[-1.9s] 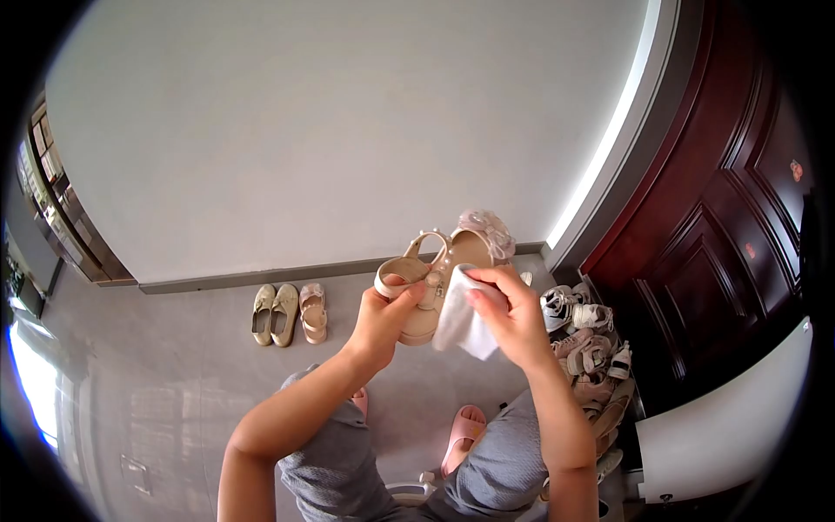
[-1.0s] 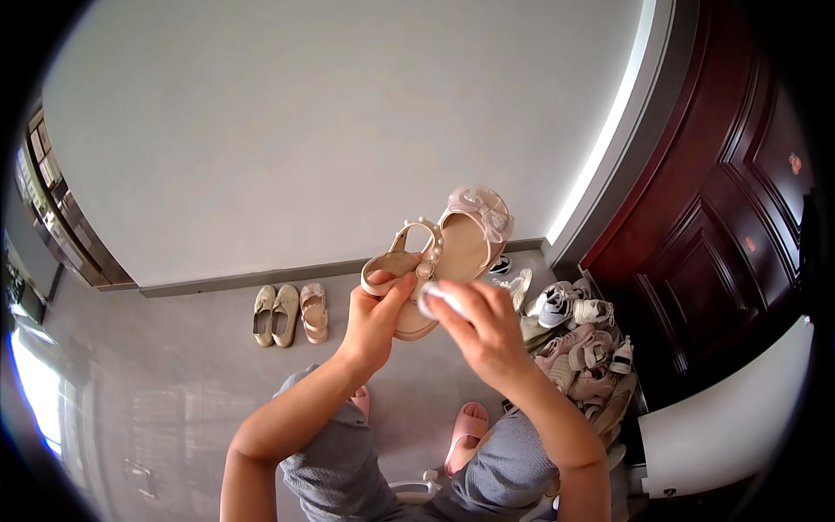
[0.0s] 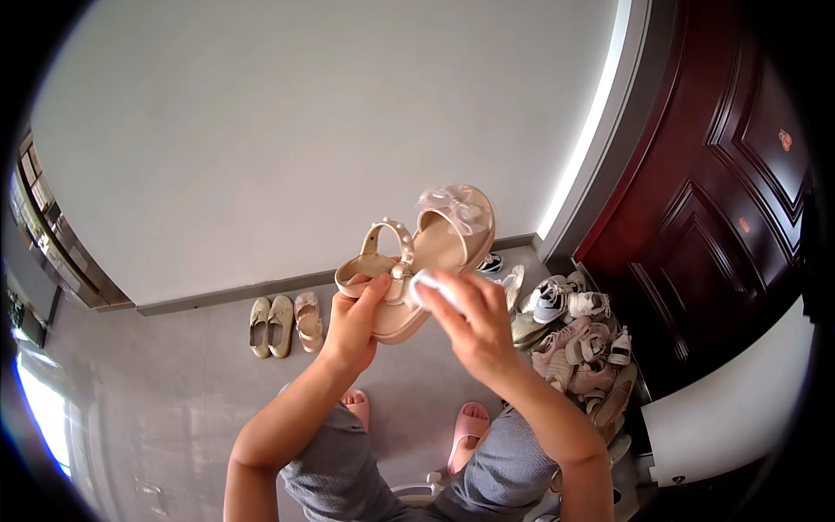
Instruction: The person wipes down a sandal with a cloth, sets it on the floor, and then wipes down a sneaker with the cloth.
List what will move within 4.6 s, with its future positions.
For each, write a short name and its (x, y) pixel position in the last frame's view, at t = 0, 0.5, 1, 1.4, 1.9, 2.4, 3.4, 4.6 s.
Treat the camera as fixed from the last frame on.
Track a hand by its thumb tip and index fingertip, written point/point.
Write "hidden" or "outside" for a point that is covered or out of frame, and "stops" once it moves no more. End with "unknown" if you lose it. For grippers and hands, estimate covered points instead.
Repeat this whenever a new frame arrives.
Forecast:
pink sandal with bow and pearl strap: (420, 264) (433, 272) (437, 263) (440, 271) (451, 289) (425, 326) (341, 310) (336, 311)
white cloth: (423, 287) (474, 256) (393, 336) (493, 250) (542, 244) (447, 292) (473, 300) (521, 318)
left hand: (383, 278)/(393, 265) (389, 282)/(401, 277) (387, 274)/(410, 275) (391, 272)/(408, 281) (407, 311)/(410, 289) (398, 325)/(414, 290) (346, 331)/(337, 322) (379, 330)/(381, 328)
right hand: (440, 309)/(421, 288) (487, 281)/(472, 259) (424, 344)/(403, 330) (495, 273)/(491, 247) (544, 261)/(543, 230) (462, 315)/(446, 299) (481, 295)/(469, 284) (518, 316)/(518, 305)

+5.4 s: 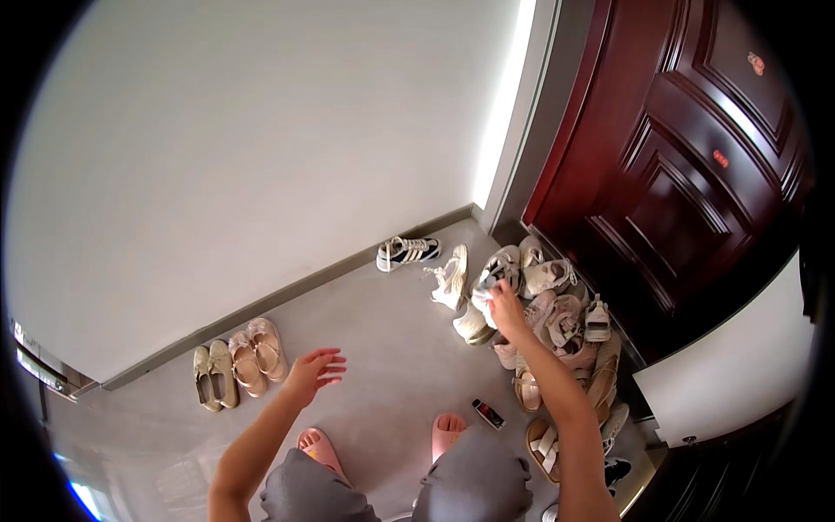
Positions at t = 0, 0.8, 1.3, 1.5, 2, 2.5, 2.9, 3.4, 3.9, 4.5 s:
white cloth: (485, 301) (310, 481) (406, 353) (398, 348) (379, 361) (414, 324) (334, 342) (353, 330) (336, 370) (349, 454)
navy sneaker with white stripes: (500, 273) (283, 233) (341, 322) (348, 302) (332, 320) (252, 330) (275, 345) (278, 350) (258, 347) (270, 339)
left hand: (330, 355)/(339, 350) (231, 317)/(236, 282) (261, 346)/(258, 321) (280, 340)/(277, 345) (232, 335)/(300, 320) (260, 381)/(268, 348) (305, 403)/(313, 365) (319, 407)/(321, 373) (288, 387)/(292, 353) (286, 363)/(296, 347)
right hand: (489, 301)/(490, 294) (339, 465)/(295, 465) (405, 339)/(397, 304) (402, 332)/(399, 298) (387, 353)/(380, 316) (426, 308)/(429, 262) (371, 349)/(328, 318) (369, 344)/(320, 324) (352, 343)/(331, 309) (339, 400)/(335, 388)

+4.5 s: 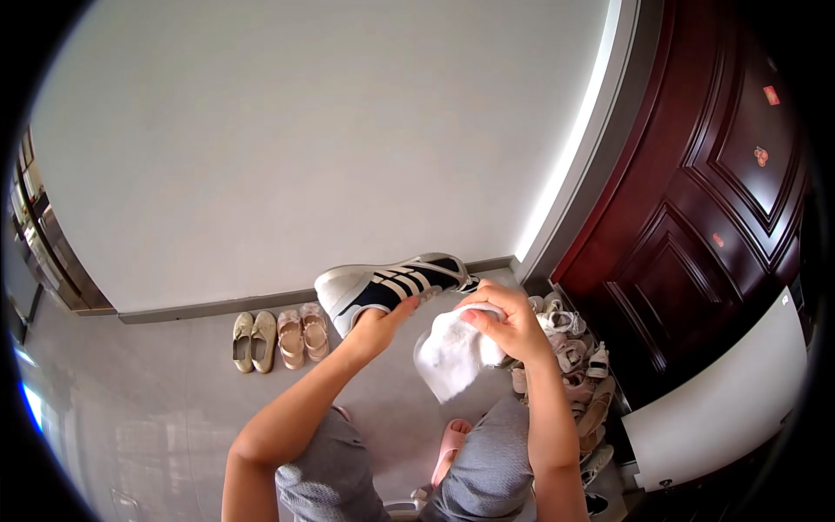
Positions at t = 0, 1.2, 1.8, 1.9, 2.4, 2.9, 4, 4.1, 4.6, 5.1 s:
white cloth: (455, 350) (432, 319) (498, 271) (501, 268) (489, 264) (486, 266) (428, 303) (442, 292) (413, 313) (409, 319)
navy sneaker with white stripes: (391, 287) (405, 293) (414, 289) (414, 289) (412, 289) (408, 294) (404, 302) (411, 303) (412, 289) (421, 284)
left hand: (414, 297)/(414, 294) (407, 291)/(421, 308) (429, 315)/(431, 303) (436, 319)/(436, 303) (435, 324)/(435, 311) (436, 332)/(436, 323) (437, 341)/(442, 324) (439, 340)/(443, 322) (432, 343)/(438, 331) (426, 334)/(438, 322)
right hand: (465, 308)/(462, 303) (443, 312)/(451, 294) (486, 279)/(499, 270) (496, 276)/(506, 265) (490, 285)/(490, 256) (496, 282)/(493, 250) (454, 312)/(434, 294) (458, 306)/(441, 286) (433, 328)/(418, 306) (432, 330)/(413, 314)

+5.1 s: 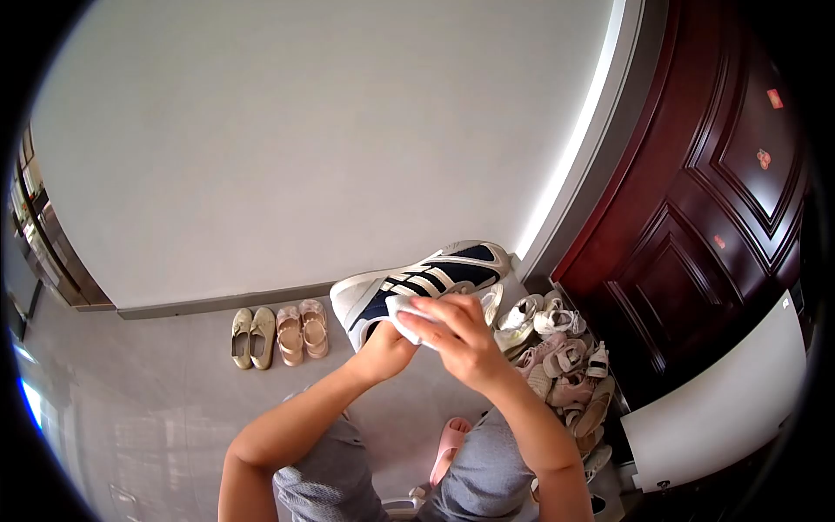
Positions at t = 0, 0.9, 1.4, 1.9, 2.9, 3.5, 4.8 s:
white cloth: (404, 317) (438, 286) (477, 263) (496, 263) (452, 278) (500, 261) (499, 265)
navy sneaker with white stripes: (417, 282) (434, 278) (428, 282) (414, 289) (416, 300) (427, 290) (436, 283)
left hand: (423, 332)/(435, 320) (416, 326)/(439, 287) (422, 318)/(436, 289) (434, 318)/(436, 303) (449, 335)/(449, 312) (427, 305)/(437, 290) (420, 297)/(440, 283)
right hand: (428, 328)/(408, 312) (444, 308)/(431, 288) (482, 283)/(478, 259) (500, 279)/(495, 251) (461, 298)/(449, 276) (503, 278)/(500, 246) (502, 281)/(499, 252)

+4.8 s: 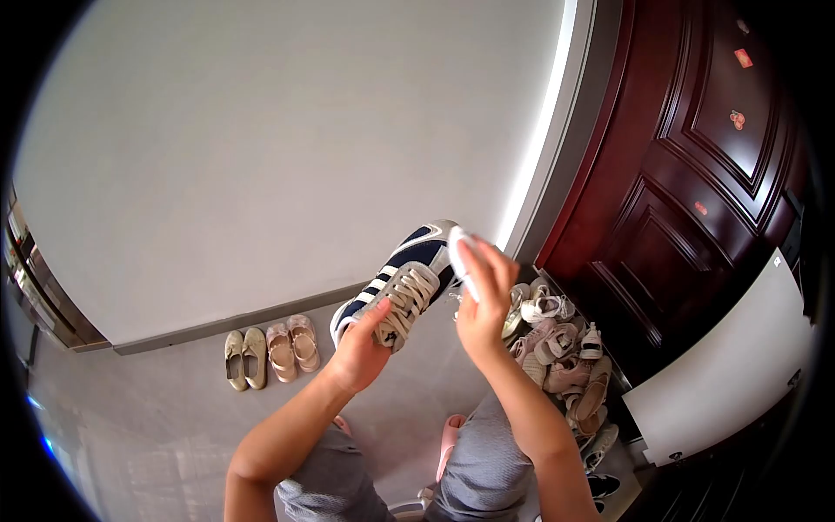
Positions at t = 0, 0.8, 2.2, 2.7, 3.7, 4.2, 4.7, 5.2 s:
white cloth: (462, 257) (408, 279) (427, 272) (405, 278) (497, 242) (476, 258) (440, 285) (415, 310)
navy sneaker with white stripes: (402, 283) (400, 282) (394, 285) (397, 286) (426, 307) (423, 300) (416, 299) (411, 298)
left hand: (386, 298)/(408, 283) (372, 296)/(401, 282) (398, 327)/(404, 298) (400, 328)/(407, 292) (427, 359)/(431, 318) (414, 338)/(419, 304) (411, 341)/(415, 303) (382, 306)/(416, 298)
right hand: (468, 273)/(459, 244) (427, 295)/(406, 277) (442, 288)/(426, 263) (428, 296)/(405, 278) (497, 253)/(505, 223) (485, 267)/(476, 243) (458, 296)/(438, 278) (437, 322)/(415, 306)

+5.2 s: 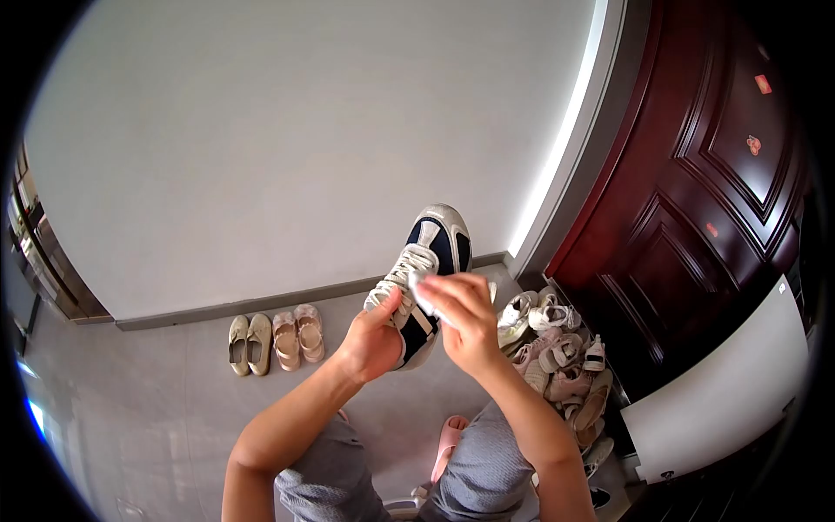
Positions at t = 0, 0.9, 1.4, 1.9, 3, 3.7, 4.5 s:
white cloth: (421, 290) (427, 291) (441, 330) (423, 288) (435, 288) (469, 255) (406, 305)
navy sneaker with white stripes: (419, 279) (417, 277) (422, 282) (414, 274) (412, 271) (415, 274) (408, 264)
left hand: (390, 284)/(424, 281) (367, 270)/(414, 268) (372, 274)/(419, 271) (364, 268)/(410, 264) (397, 286)/(413, 265) (401, 292)/(414, 274) (376, 269)/(408, 261)
right hand: (442, 304)/(422, 285) (440, 304)/(430, 282) (459, 335)/(437, 325) (440, 305)/(425, 284) (445, 297)/(432, 280) (480, 271)/(469, 240) (425, 320)/(402, 300)

